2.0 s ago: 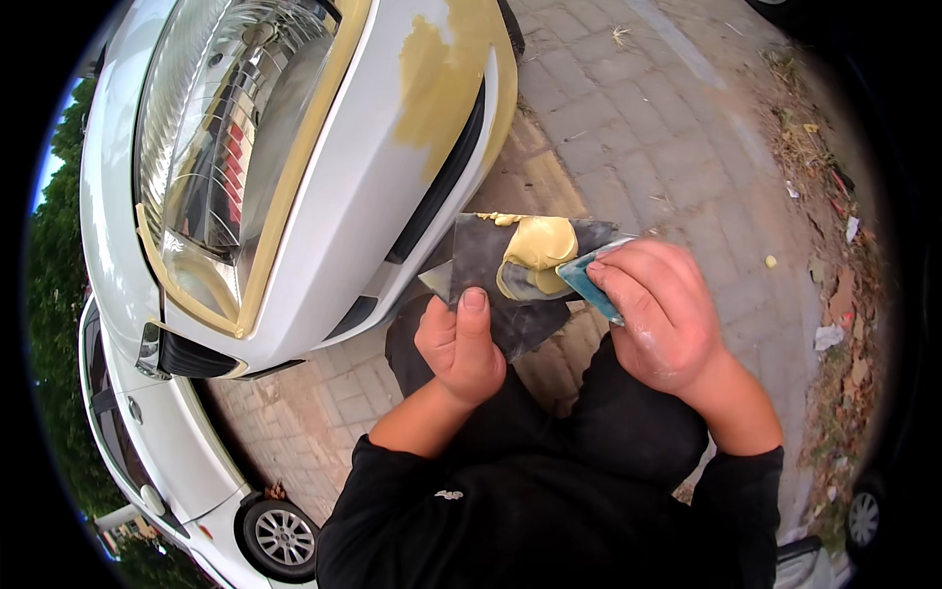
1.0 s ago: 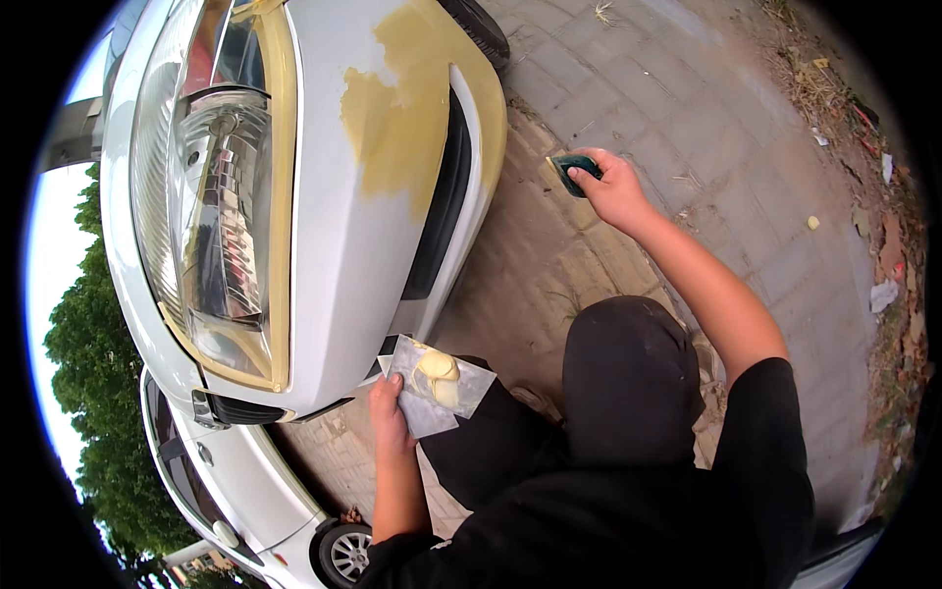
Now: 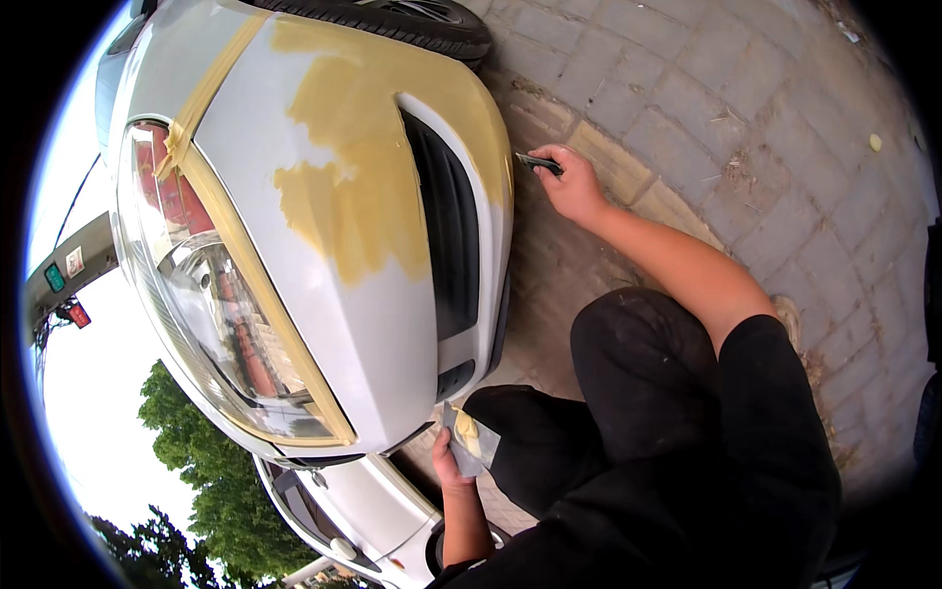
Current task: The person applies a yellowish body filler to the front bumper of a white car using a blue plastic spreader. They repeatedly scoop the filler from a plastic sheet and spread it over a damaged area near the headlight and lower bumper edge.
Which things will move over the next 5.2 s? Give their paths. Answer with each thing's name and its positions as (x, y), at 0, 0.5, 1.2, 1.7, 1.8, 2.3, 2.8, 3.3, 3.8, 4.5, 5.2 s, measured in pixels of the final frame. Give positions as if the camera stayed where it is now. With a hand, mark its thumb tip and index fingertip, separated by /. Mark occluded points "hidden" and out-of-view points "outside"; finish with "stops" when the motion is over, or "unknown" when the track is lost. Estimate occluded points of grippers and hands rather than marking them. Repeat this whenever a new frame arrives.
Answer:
blue-green plastic spreader: (537, 162) (529, 191) (525, 181) (533, 188) (523, 182) (521, 180) (526, 176) (528, 172) (524, 187) (522, 182) (526, 210)
right hand: (538, 169)/(535, 157) (533, 194)/(528, 183) (526, 187)/(525, 177) (535, 183)/(537, 174) (526, 182)/(525, 171) (527, 187)/(526, 175) (531, 185)/(528, 175) (533, 183)/(528, 173) (525, 194)/(520, 182) (523, 187)/(520, 178) (526, 214)/(523, 203)

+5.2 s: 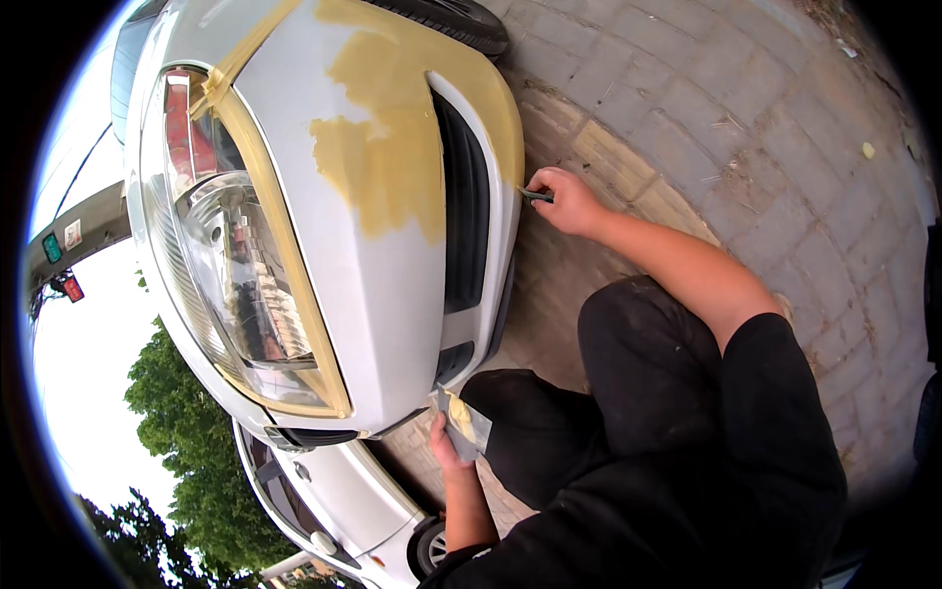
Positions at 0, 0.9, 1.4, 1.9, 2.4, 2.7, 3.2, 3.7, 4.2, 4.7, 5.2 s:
blue-green plastic spreader: (536, 196) (539, 167) (535, 138) (565, 180) (584, 176) (92, 447) hidden hidden hidden outside (276, 569)
gray sheets with yellow filler: (462, 423) (459, 425) (462, 418) (559, 346) (557, 290) (172, 581) hidden hidden hidden outside (284, 587)
left hand: (438, 417)/(448, 400) (437, 415)/(446, 401) (439, 410)/(447, 393) (505, 332)/(527, 314) (467, 268)/(512, 234) (162, 461)/(156, 467) unknown
right hand: (536, 200)/(533, 189) (540, 168)/(540, 157) (543, 151)/(538, 144) (574, 171)/(572, 157) (563, 254)/(573, 162) (216, 543)/(118, 476) unknown

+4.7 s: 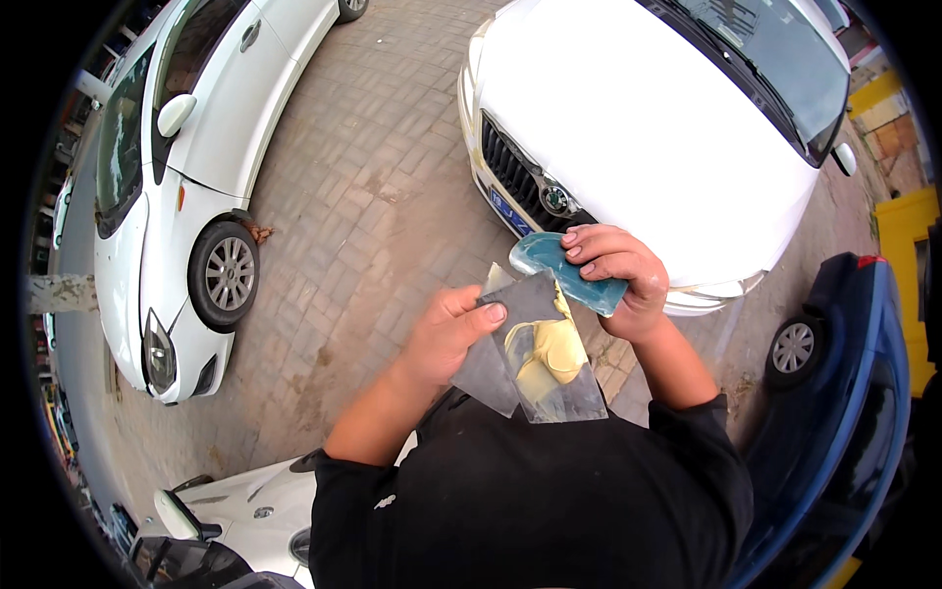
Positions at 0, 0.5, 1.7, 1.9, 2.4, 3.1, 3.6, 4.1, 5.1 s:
blue-green plastic spreader: (568, 271) (330, 159) (380, 71) (368, 9) outside (412, 19) (413, 97) (442, 140) (459, 144)
gray sheets with yellow filler: (533, 350) (336, 208) (328, 41) (353, 8) outside outside (408, 49) (423, 87) (429, 101)
left hand: (500, 311)/(522, 314) (306, 189)/(326, 186) (318, 33)/(318, 39) (344, 3)/(336, 11) outside outside (422, 48)/(417, 50) (433, 87)/(431, 83) (434, 102)/(435, 99)
right hand: (565, 280)/(583, 272) (339, 164)/(335, 152) (381, 67)/(389, 69) (370, 15)/(373, 3) outside (407, 21)/(416, 19) (414, 98)/(418, 104) (442, 140)/(446, 147) (459, 143)/(464, 145)

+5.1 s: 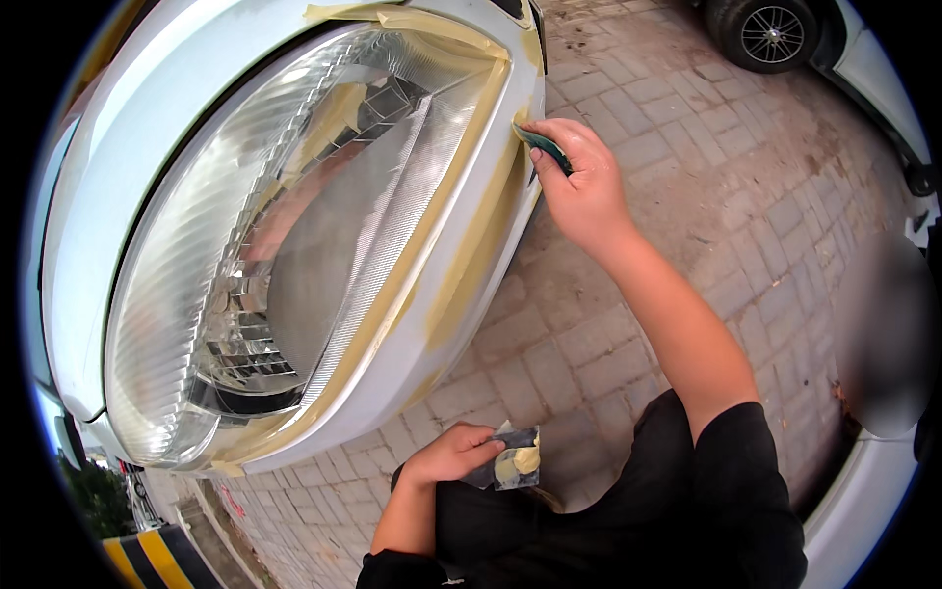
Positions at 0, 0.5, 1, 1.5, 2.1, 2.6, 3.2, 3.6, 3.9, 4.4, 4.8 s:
blue-green plastic spreader: (545, 147) (522, 202) (499, 254) (545, 161) (547, 132) (549, 137) (524, 214) (471, 335) (547, 393) (539, 443) (540, 439)
gray sheets with yellow filler: (509, 458) (511, 457) (509, 456) (508, 452) (509, 448) (515, 448) (515, 451) (519, 437) (519, 416) (511, 419) (512, 424)
left hand: (502, 446)/(492, 454) (503, 447)/(491, 453) (505, 444)/(490, 451) (498, 439)/(501, 440) (500, 432)/(499, 440) (504, 433)/(502, 441) (509, 437)/(492, 447) (502, 424)/(500, 432) (486, 417)/(499, 409) (480, 448)/(483, 430) (485, 455)/(489, 434)
right hand: (542, 150)/(529, 129) (520, 209)/(506, 183) (509, 257)/(496, 229) (539, 165)/(538, 146) (553, 140)/(544, 120) (549, 151)/(534, 132) (523, 224)/(508, 203) (493, 340)/(474, 325) (562, 400)/(545, 382) (564, 446)/(543, 432) (557, 448)/(546, 430)

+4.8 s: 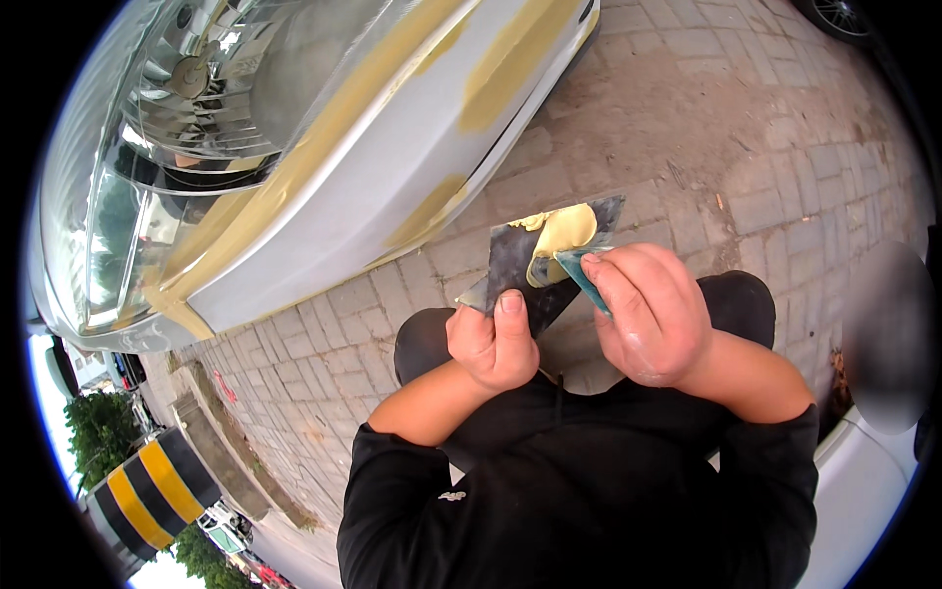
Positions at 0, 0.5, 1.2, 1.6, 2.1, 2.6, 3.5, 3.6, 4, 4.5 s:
blue-green plastic spreader: (583, 275) (580, 305) outside (594, 16) outside outside outside (564, 26) (587, 23) (505, 106)
gray sheets with yellow filler: (545, 255) (529, 253) (556, 263) (557, 260) (557, 262) (560, 260) (548, 261) (554, 261) (561, 257) (549, 295)
left hand: (505, 293)/(513, 266) (492, 280)/(504, 281) (538, 250)/(529, 264) (539, 246)/(532, 261) (539, 247)/(527, 266) (539, 244)/(527, 262) (528, 249)/(519, 266) (534, 248)/(527, 263) (541, 246)/(530, 262) (538, 255)/(539, 261)
right hand: (602, 294)/(596, 260) (611, 305)/(593, 279) outside (588, 20)/outside (586, 2)/outside outside outside (566, 31)/(560, 11) (578, 31)/(573, 12) (502, 120)/(508, 91)

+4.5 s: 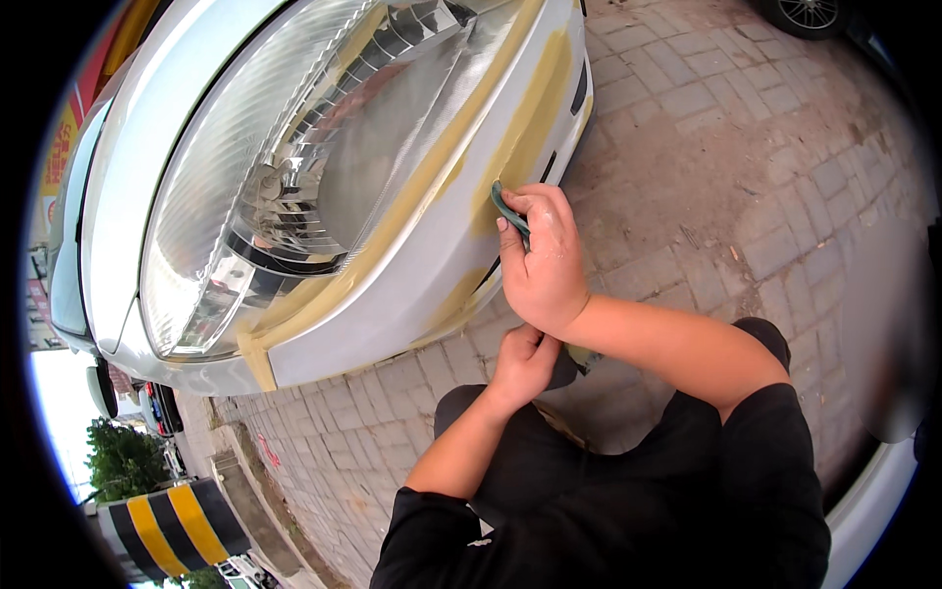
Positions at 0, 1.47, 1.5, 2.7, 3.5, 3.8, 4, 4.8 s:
blue-green plastic spreader: (509, 211) (559, 339) (559, 340) (568, 130) (553, 150) (545, 170) (601, 64) (542, 188)
gray sheets with yellow filler: (570, 362) (543, 322) (543, 320) (559, 337) stops
left hand: (557, 328)/(560, 334) (534, 356)/(525, 330) (533, 354)/(525, 329) (540, 340)/(539, 354) (539, 339)/(536, 358) (540, 337)/(538, 353) (536, 335)/(533, 354) (534, 331)/(531, 353)
right hand: (509, 222)/(510, 198) (583, 354)/(563, 331) (583, 355)/(562, 333) (561, 131)/(561, 113) (546, 153)/(541, 134) (547, 163)/(541, 147) (592, 65)/(593, 52) (541, 192)/(535, 174)

